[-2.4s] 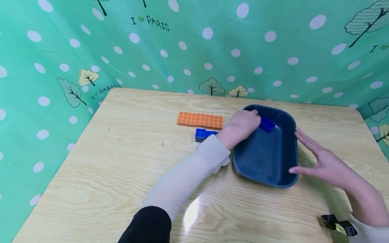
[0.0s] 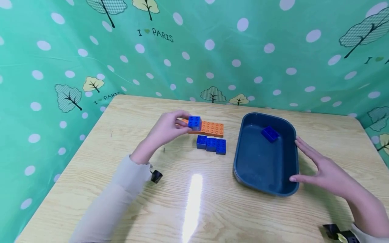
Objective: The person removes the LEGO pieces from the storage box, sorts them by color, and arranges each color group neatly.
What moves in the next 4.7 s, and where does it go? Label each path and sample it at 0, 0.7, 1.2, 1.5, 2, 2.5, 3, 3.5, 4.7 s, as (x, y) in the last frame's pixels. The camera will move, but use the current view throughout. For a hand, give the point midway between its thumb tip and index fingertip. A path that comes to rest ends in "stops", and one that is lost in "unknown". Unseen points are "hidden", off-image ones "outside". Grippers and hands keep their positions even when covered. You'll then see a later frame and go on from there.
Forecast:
small square blue LEGO brick: (194, 123) (190, 140) stops
rectangular blue LEGO brick: (270, 134) (270, 134) (270, 134) (270, 134) (270, 134) (265, 135) (269, 139) hidden (178, 121)
left hand: (189, 124) (184, 141) (186, 141) (187, 141) (208, 126) (266, 134) (270, 142) (267, 141) (174, 122)

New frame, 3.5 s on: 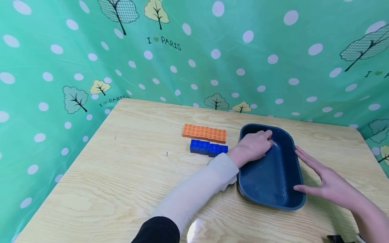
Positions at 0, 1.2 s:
left hand: (270, 148) (179, 126)

